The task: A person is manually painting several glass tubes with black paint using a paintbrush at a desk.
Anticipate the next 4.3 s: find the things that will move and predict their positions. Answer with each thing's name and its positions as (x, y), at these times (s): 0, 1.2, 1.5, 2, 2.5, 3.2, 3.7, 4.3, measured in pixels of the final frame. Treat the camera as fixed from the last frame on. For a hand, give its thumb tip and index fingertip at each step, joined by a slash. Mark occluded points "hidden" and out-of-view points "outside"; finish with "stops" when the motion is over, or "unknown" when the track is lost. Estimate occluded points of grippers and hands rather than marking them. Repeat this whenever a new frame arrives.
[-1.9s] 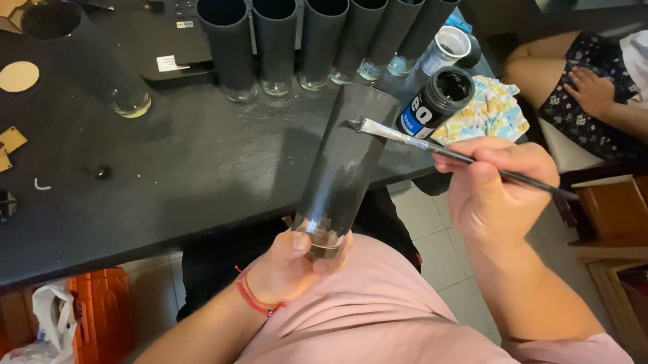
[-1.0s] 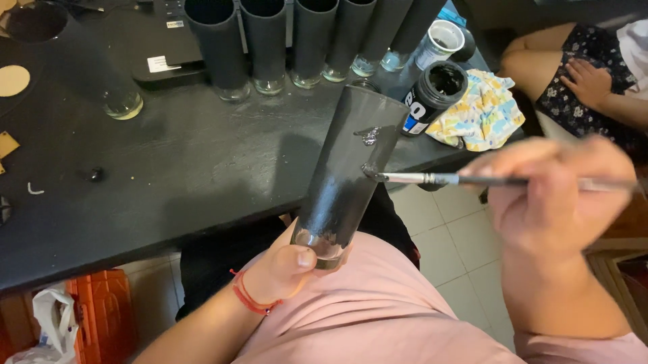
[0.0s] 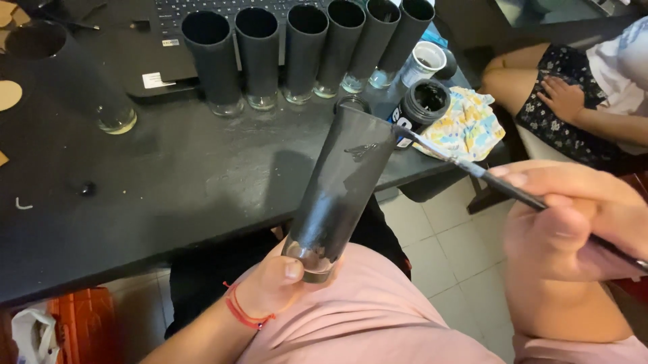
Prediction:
black-handled paintbrush: (511, 191) (519, 221) (538, 211) (524, 227) (518, 220) (453, 273) (505, 242) (496, 242)
left hand: (307, 270)/(330, 259) (324, 276)/(318, 270) (323, 279)/(337, 265) (320, 279)/(321, 271) (321, 275)/(323, 268) (332, 271)/(307, 264) (332, 262)/(312, 262) (330, 260)/(309, 263)
right hand: (573, 220)/(542, 208) (575, 248)/(499, 216) (540, 228)/(511, 194) (528, 247)/(501, 214) (542, 255)/(512, 239) (496, 287)/(473, 281) (491, 239)/(500, 233) (472, 226)/(507, 260)

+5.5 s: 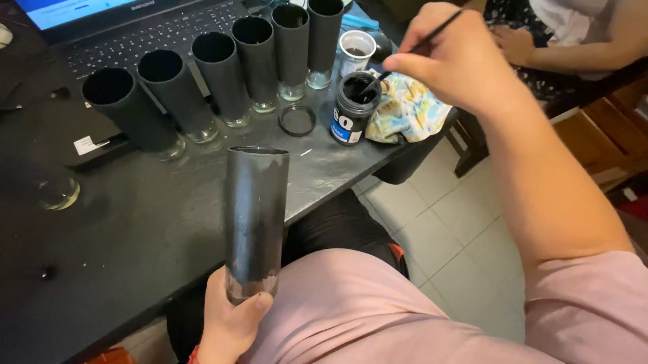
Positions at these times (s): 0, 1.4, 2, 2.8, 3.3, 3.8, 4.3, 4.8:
black-painted tall glass tube: (255, 224) (282, 203) (271, 213) (282, 215) (280, 212) (285, 217) (282, 214) (282, 213)
black-handled paintbrush: (410, 53) (423, 112) (405, 233) (420, 198) (428, 214) (438, 199) (419, 267) (411, 236)
left hand: (271, 292)/(255, 297) (278, 278)/(292, 278) (273, 291)/(276, 289) (287, 289)/(261, 300) (290, 288)/(273, 295) (287, 291)/(258, 300) (287, 292)/(268, 302) (289, 287)/(270, 293)
right hand: (383, 63)/(403, 62) (456, 95)/(447, 108) (403, 241)/(401, 223) (421, 199)/(419, 189) (418, 210)/(426, 206) (437, 180)/(424, 180) (427, 280)/(425, 265) (433, 259)/(467, 256)

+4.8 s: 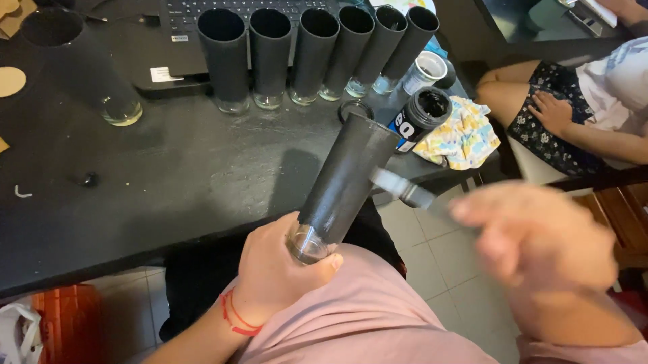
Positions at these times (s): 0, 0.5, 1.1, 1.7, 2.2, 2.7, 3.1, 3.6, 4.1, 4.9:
black-painted tall glass tube: (342, 188) (345, 186) (347, 177) (342, 173) (340, 169) (350, 171) (351, 175) (348, 168) stops
black-handled paintbrush: (486, 235) (518, 218) (423, 284) (464, 258) (450, 275) (455, 247) (467, 239) (467, 250) (484, 234) (465, 244)
left hand: (330, 258)/(310, 258) (313, 239)/(281, 246) (309, 223)/(273, 238) (306, 230)/(273, 238) (323, 241)/(276, 237) (324, 255)/(300, 249) (328, 257)/(286, 248) (327, 250)/(283, 245) (326, 252)/(293, 247) (327, 252)/(290, 248)
right hand: (512, 256)/(534, 266) (523, 233)/(535, 236) (439, 297)/(440, 289) (454, 275)/(477, 279) (454, 287)/(465, 281) (464, 263)/(468, 249) (473, 242)/(480, 235) (489, 258)/(483, 248) (511, 240)/(513, 234) (488, 239)/(482, 238)

